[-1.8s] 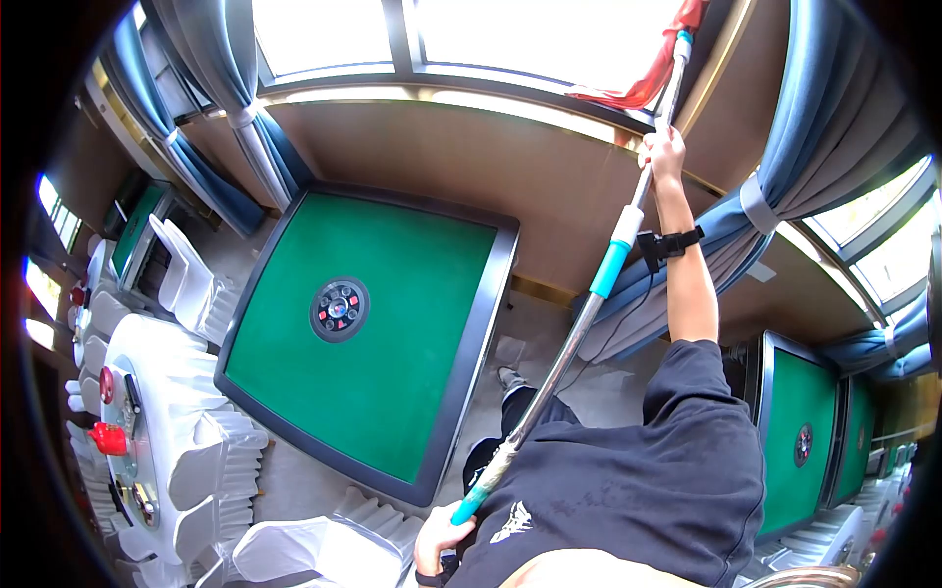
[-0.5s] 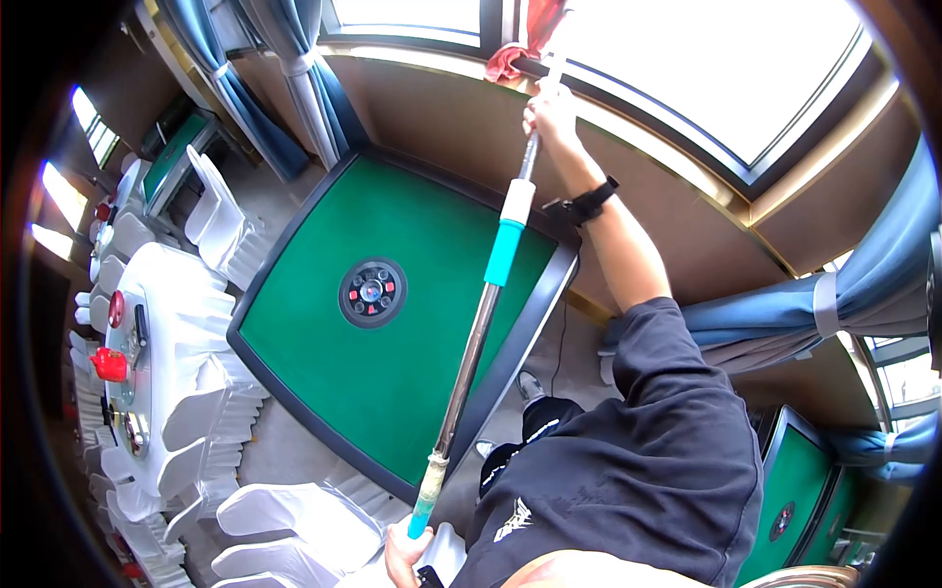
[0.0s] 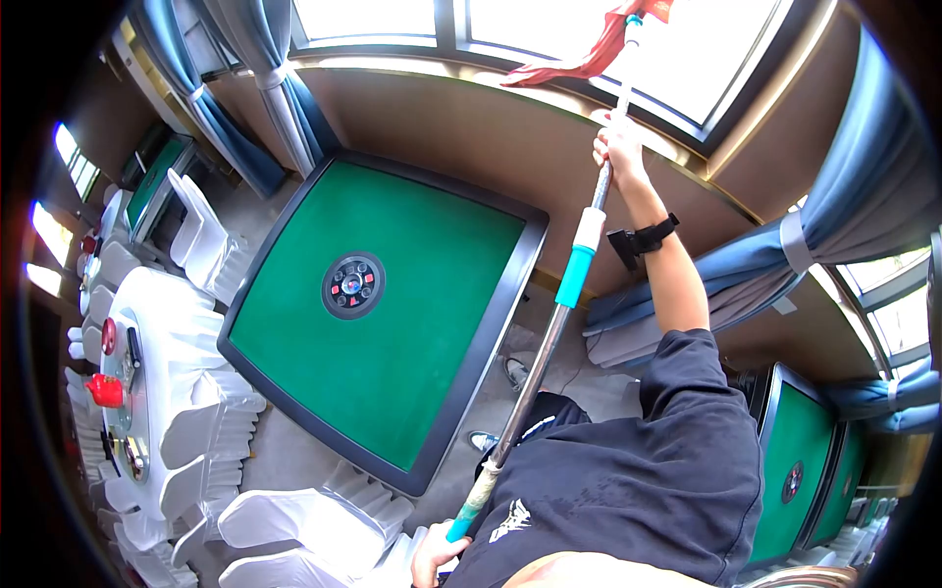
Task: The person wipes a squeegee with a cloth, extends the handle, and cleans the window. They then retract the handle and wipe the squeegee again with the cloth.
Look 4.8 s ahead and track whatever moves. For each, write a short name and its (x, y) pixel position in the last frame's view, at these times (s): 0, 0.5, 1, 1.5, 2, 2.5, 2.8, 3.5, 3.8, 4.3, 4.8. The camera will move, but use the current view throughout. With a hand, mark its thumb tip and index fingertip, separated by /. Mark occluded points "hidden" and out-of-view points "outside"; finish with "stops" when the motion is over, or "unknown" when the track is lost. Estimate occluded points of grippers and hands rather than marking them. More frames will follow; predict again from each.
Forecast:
telescopic squeegee with teal grips: (574, 275) (635, 305) (519, 250) (439, 200) (459, 196) (570, 264) (618, 295) (659, 130) (558, 115) (458, 124) (623, 35)
red cloth: (601, 51) (713, 88) (600, 46) (492, 19) outside (625, 29) (714, 63) outside outside outside hidden
left hand: (469, 539)/(464, 534) (465, 532)/(464, 525) (409, 512)/(404, 508) (418, 486)/(410, 489) (444, 491)/(441, 484) (473, 534)/(471, 524) (473, 543)/(475, 534) (461, 433)/(450, 430) (441, 432)/(431, 433) (455, 440)/(445, 445) (518, 414)/(505, 416)
right hand: (614, 116)/(604, 118) (699, 151)/(688, 155) (573, 101)/(572, 100) (455, 64)/(453, 63) (462, 63)/(463, 69) (601, 102)/(598, 111) (669, 132)/(663, 143) (724, 0)/(718, 1) outside outside/(462, 3) outside

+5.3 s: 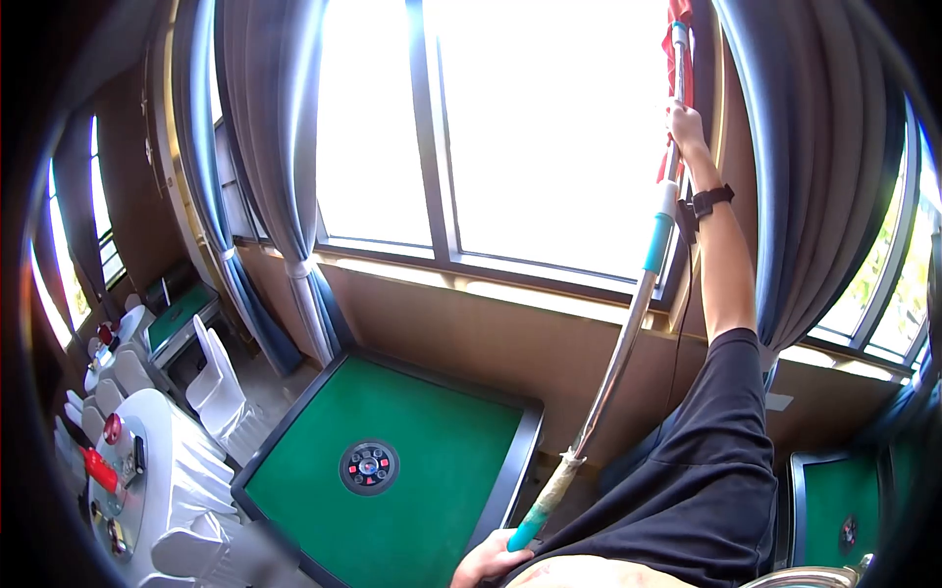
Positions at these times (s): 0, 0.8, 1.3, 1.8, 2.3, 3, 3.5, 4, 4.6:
telescopic squeegee with teal grips: (656, 244) (469, 220) (599, 121) (591, 111) (485, 164) (645, 130) (560, 89) (502, 96) (524, 100)
red cloth: (673, 66) (443, 78) (585, 22) (633, 34) (477, 41) (670, 30) (588, 20) (473, 54) (515, 54)
left hand: (530, 553)/(519, 552) (513, 495)/(507, 495) (571, 419)/(560, 422) (566, 391)/(555, 396) (537, 400)/(528, 409) (578, 412)/(565, 418) (553, 353)/(542, 367) (519, 318)/(515, 320) (530, 175)/(539, 191)
right hand: (670, 98)/(663, 110) (451, 96)/(450, 112) (586, 6)/(582, 22) outside/(583, 14) (456, 59)/(462, 67) (644, 10)/(640, 27) outside (489, 13)/(491, 9) (509, 11)/(509, 4)

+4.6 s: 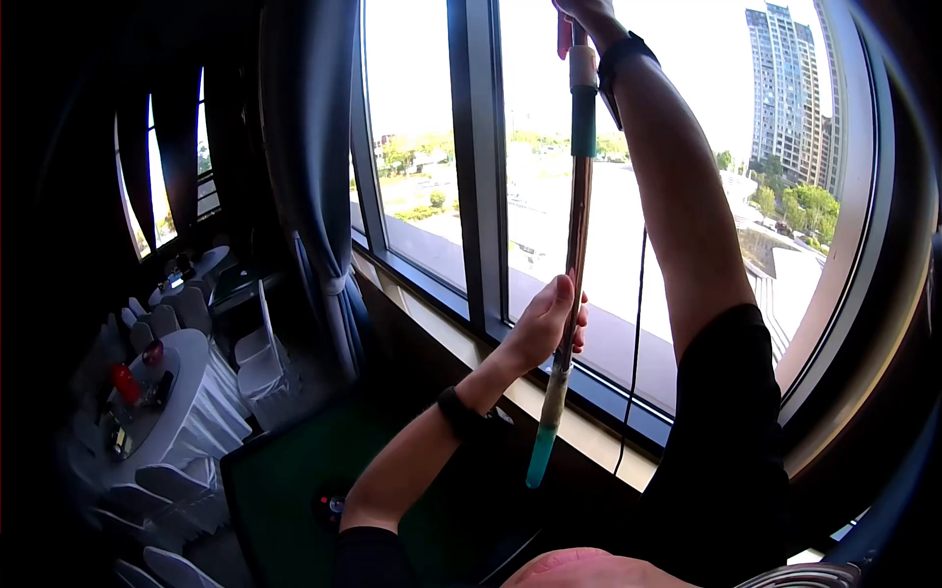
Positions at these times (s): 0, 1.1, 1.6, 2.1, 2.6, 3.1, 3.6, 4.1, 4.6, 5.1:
telescopic squeegee with teal grips: (584, 123) (545, 170) (621, 250) (735, 246) (575, 208) (603, 201) (577, 184) (541, 144) (599, 138) (831, 195)
red cloth: (564, 32) outside (553, 6) hidden (553, 42) (675, 115) (571, 77) (544, 16) outside (840, 48)
left hand: (567, 279)/(583, 306) (534, 331)/(541, 371) (593, 427)/(587, 458) (645, 415)/(636, 445) (556, 361)/(557, 396) (607, 367)/(606, 396) (570, 91)/(506, 86) (549, 94)/(520, 96) (592, 59)/(589, 83) (848, 102)/(832, 98)
right hand: outside (532, 1)/outside (603, 23)/outside (753, 7)/outside (622, 132)/(616, 130) (587, 472)/(560, 475) (584, 467)/(563, 479) (568, 402)/(549, 416) (609, 423)/(585, 442) (725, 490)/(690, 499)

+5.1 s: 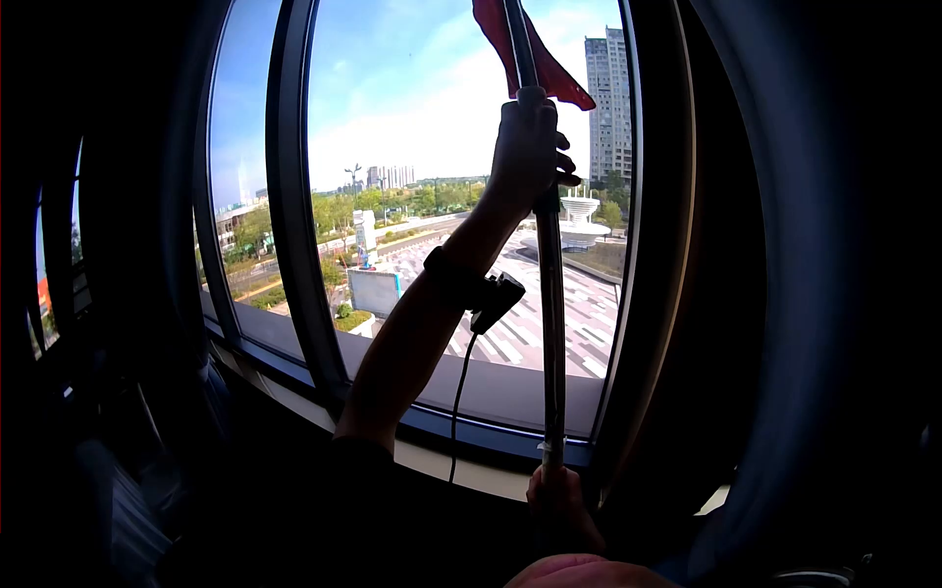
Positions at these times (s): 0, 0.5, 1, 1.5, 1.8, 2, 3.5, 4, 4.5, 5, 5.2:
telescopic squeegee with teal grips: (545, 191) (604, 186) (470, 153) (343, 150) (412, 126) (497, 106) (330, 217) (535, 303) (623, 357) (389, 290) (320, 294)
red cloth: (542, 59) (602, 86) (546, 63) (278, 63) (342, 29) outside (287, 129) (509, 98) (612, 133) (444, 131) (279, 179)
left hand: (552, 104)/(546, 107) (610, 163)/(615, 183) (457, 243)/(473, 279) (360, 203)/(368, 237) (432, 192)/(447, 230) (508, 185)/(524, 226) (342, 283)/(362, 315) (540, 385)/(569, 416) (609, 435)/(616, 465) (386, 376)/(408, 408) (326, 360)/(346, 393)
right hand: (558, 468)/(532, 486) (555, 480)/(544, 489) (458, 446)/(453, 470) (423, 393)/(409, 411) (490, 412)/(482, 426) (529, 424)/(519, 436) (404, 456)/(408, 470) (568, 526)/(569, 530) (561, 550)/(554, 553) (423, 523)/(427, 529) (382, 504)/(388, 517)

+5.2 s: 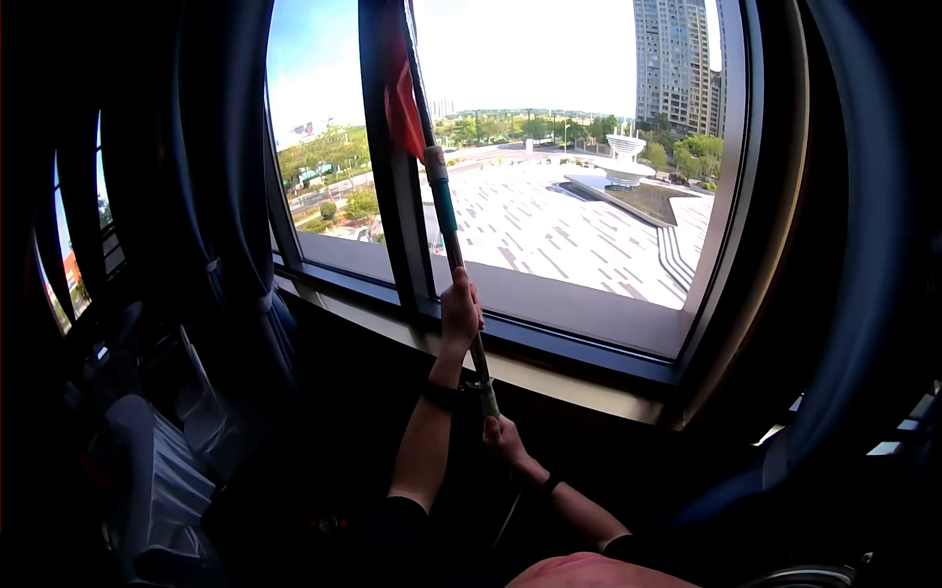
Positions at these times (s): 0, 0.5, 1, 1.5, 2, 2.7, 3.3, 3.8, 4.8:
telescopic squeegee with teal grips: (443, 206) (567, 257) (711, 326) (679, 319) (574, 296) (463, 289) (643, 381) (702, 422) (460, 387)
red cloth: (402, 91) (527, 60) (706, 119) (731, 149) (613, 124) (422, 153) (605, 141) (716, 198) (413, 192)
left hand: (457, 269)/(471, 304) (580, 334)/(589, 364) (718, 398)/(714, 428) (666, 397)/(661, 426) (564, 373)/(566, 404) (481, 355)/(494, 386) (661, 448)/(663, 468) (699, 485)/(689, 506) (484, 440)/(494, 461)
right hand: (490, 418)/(489, 432) (575, 474)/(576, 478) (650, 513)/(641, 516) (599, 511)/(586, 513) (535, 494)/(525, 495) (509, 484)/(507, 495) (628, 544)/(619, 551) (631, 571)/(619, 577) (513, 540)/(510, 552)

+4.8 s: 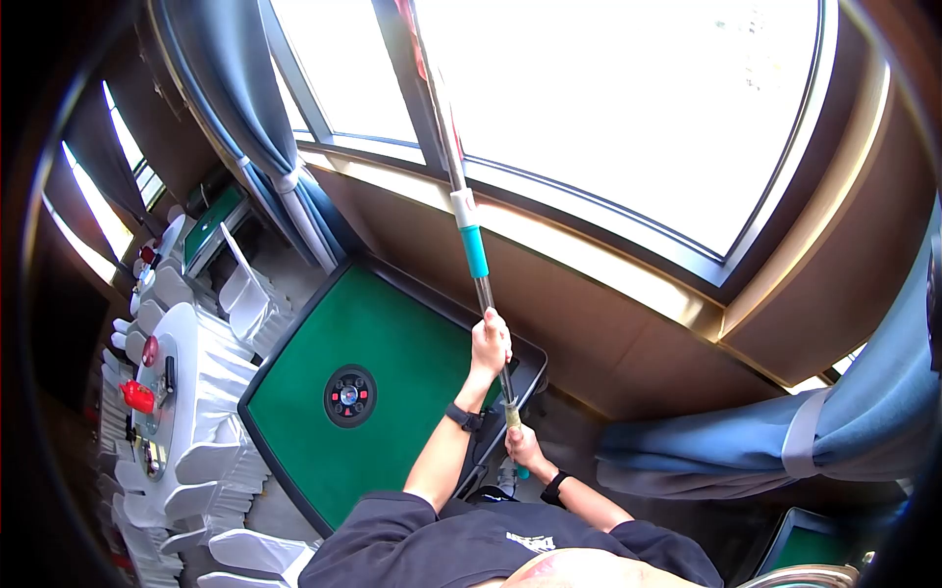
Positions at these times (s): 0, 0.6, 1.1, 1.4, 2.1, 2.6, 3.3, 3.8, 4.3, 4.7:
telescopic squeegee with teal grips: (474, 250) (551, 294) (679, 411) (707, 472) (715, 474) (683, 438) (581, 331) (591, 319) (670, 450) (744, 576)
red cloth: (418, 44) (453, 33) (652, 83) (730, 108) (807, 158) (734, 116) (464, 41) (531, 166) (604, 109) (700, 214)
left hand: (489, 311)/(500, 336) (570, 358)/(581, 381) (694, 487)/(691, 495) (721, 548)/(710, 553) (763, 476)/(772, 461) (725, 439)/(735, 423) (555, 260)/(581, 261) (568, 261)/(586, 257) (719, 449)/(725, 433) (765, 568)/(771, 557)
right hand: (513, 429)/(510, 441) (579, 465)/(577, 472) (647, 552)/(639, 557) outside outside (631, 586)/outside (609, 506)/(607, 524) (636, 516)/(623, 528) outside outside

